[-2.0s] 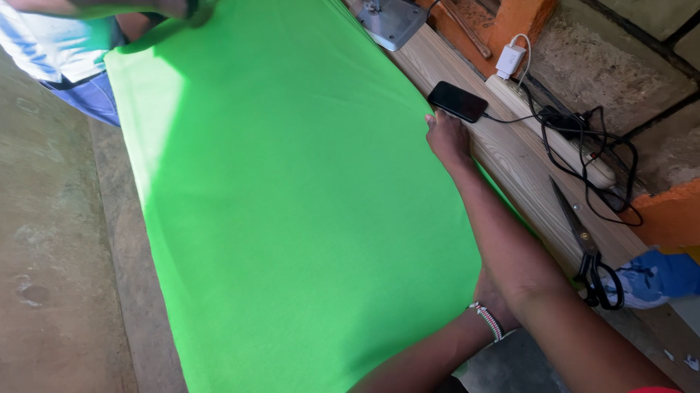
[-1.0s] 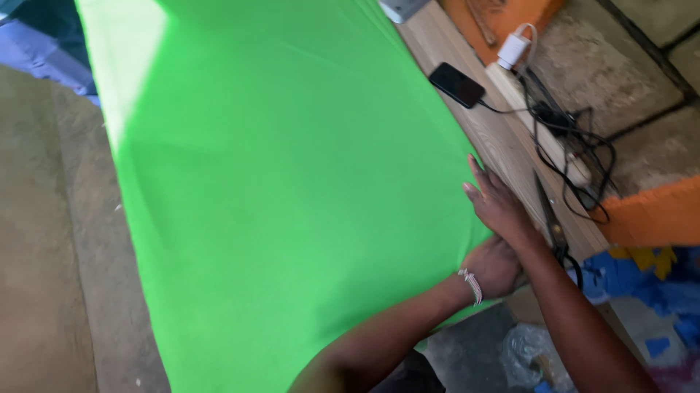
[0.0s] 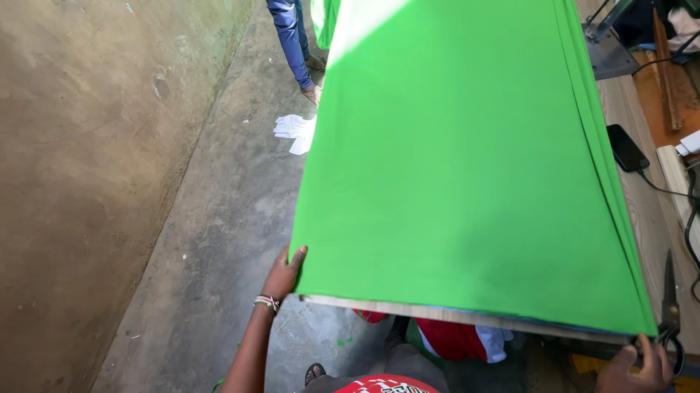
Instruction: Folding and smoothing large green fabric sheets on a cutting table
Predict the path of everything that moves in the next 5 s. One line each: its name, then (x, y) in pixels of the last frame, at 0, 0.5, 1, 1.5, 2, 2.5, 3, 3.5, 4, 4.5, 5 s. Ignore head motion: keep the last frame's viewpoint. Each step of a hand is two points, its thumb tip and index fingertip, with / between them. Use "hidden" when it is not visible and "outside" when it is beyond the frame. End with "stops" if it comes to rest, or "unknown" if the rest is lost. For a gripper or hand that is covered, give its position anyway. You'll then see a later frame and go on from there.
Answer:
large green fabric sheet: (323, 20) (323, 20) (323, 20) (323, 20) (144, 291) (76, 352) (167, 337) (157, 349) (149, 299) (136, 289) (98, 319)
left hand: (303, 249)/(303, 240) (284, 355)/(288, 363) (265, 353)/(273, 351) (159, 313)/(189, 296) (153, 349)/(152, 310) outside (144, 382)/(154, 375) outside (215, 374)/(224, 343) outside outside
right hand: (631, 348)/(638, 338) outside/(369, 383) outside (318, 306)/(311, 295) (198, 296)/(184, 288) outside outside outside outside outside/(315, 390) outside

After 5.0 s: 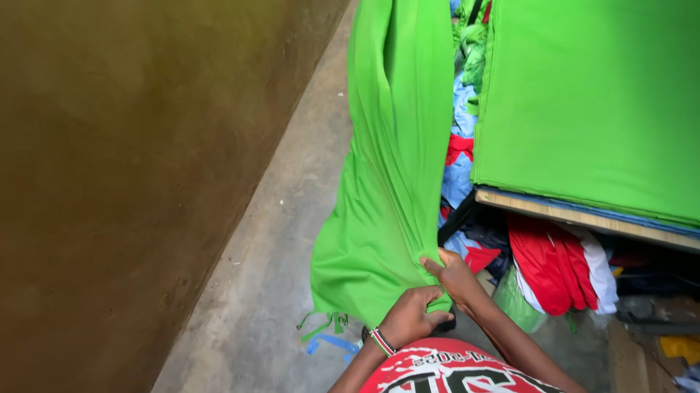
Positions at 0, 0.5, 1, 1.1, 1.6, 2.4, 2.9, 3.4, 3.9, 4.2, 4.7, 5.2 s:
large green fabric sheet: (394, 164) (422, 168) (446, 179) (447, 181) (461, 148) (447, 150) (468, 140) (452, 122) (453, 109) (471, 105) (482, 107) (474, 131)
left hand: (451, 318)/(443, 310) (430, 192)/(420, 197) (414, 184)/(413, 193) (404, 178)/(405, 186) (442, 198)/(445, 197) (430, 218)/(419, 220) (444, 193)/(436, 188) (428, 201)/(425, 197) (448, 203)/(445, 199) (446, 198)/(438, 203) (442, 210)/(440, 221) (433, 225)/(437, 224)
right hand: (419, 260)/(414, 255) (437, 289)/(424, 275) (472, 306)/(454, 302) (474, 303)/(458, 297) (468, 239)/(448, 246) (431, 228)/(426, 222) (465, 214)/(462, 230) (463, 218)/(462, 224) (449, 209)/(453, 211) (461, 209)/(463, 212) (450, 225)/(453, 221) (446, 239)/(444, 233)

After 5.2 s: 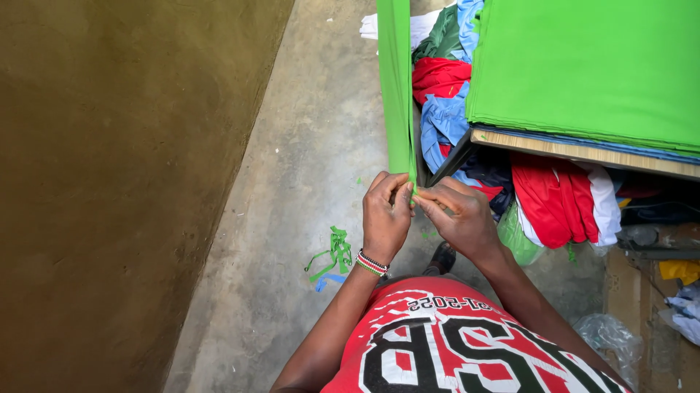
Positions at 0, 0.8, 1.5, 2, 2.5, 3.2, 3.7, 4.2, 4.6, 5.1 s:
large green fabric sheet: (397, 98) (399, 110) (423, 118) (181, 91) (264, 58) outside outside outside outside (640, 16)
left hand: (406, 182)/(410, 180) (402, 199)/(410, 193) (397, 185)/(405, 202) unknown
right hand: (420, 198)/(417, 191) (413, 215)/(411, 215) (429, 185)/(422, 183) (373, 220)/(362, 220) (483, 207)/(489, 210) outside outside outside outside outside

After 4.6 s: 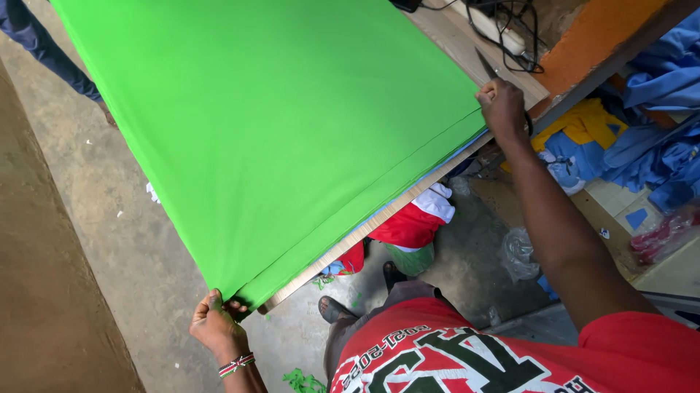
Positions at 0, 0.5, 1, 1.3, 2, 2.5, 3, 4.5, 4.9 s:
large green fabric sheet: (262, 120) (272, 138) (285, 149) (289, 149) (300, 147) (275, 116) (307, 54) (301, 28) (300, 44)
left hand: (214, 294)/(218, 295) (220, 307)/(220, 311) (224, 309)/(223, 315) (225, 309)/(223, 314) (236, 246)/(226, 243) (431, 109)/(412, 98) (462, 68)/(439, 57) (499, 55)/(462, 47) (500, 49)/(465, 41)
right hand: (477, 96)/(483, 95) (484, 110)/(489, 108) (486, 112)/(492, 110) (488, 112)/(493, 110) (494, 109)/(497, 110) (472, 100)/(475, 84) (417, 56)/(419, 60) outside outside

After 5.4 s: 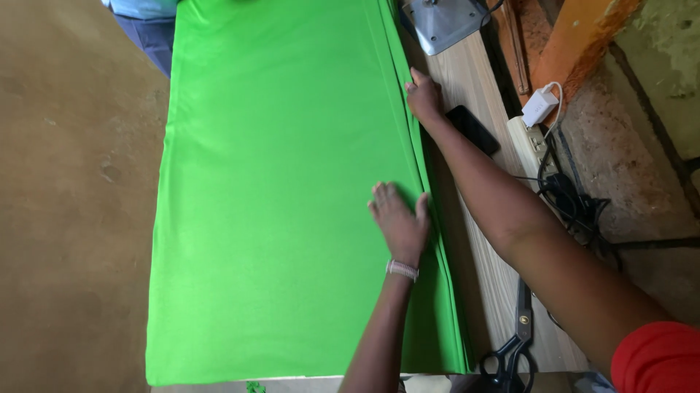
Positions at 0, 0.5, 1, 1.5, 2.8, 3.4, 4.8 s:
large green fabric sheet: (295, 186) (302, 187) (298, 204) (281, 211) (259, 229) (249, 246) (257, 279)
left hand: (432, 199)/(398, 185) (457, 213)/(449, 178) (491, 278)/(477, 242) (497, 297)/(494, 264) (189, 310)/(169, 302) (163, 332)/(167, 341) (156, 343)/(171, 341)
right hand: (410, 83)/(413, 69) (372, 89)/(376, 67) (390, 95)/(397, 71) (402, 161)/(408, 135) (433, 329)/(435, 299) (421, 339)/(424, 310) (421, 335)/(424, 305)

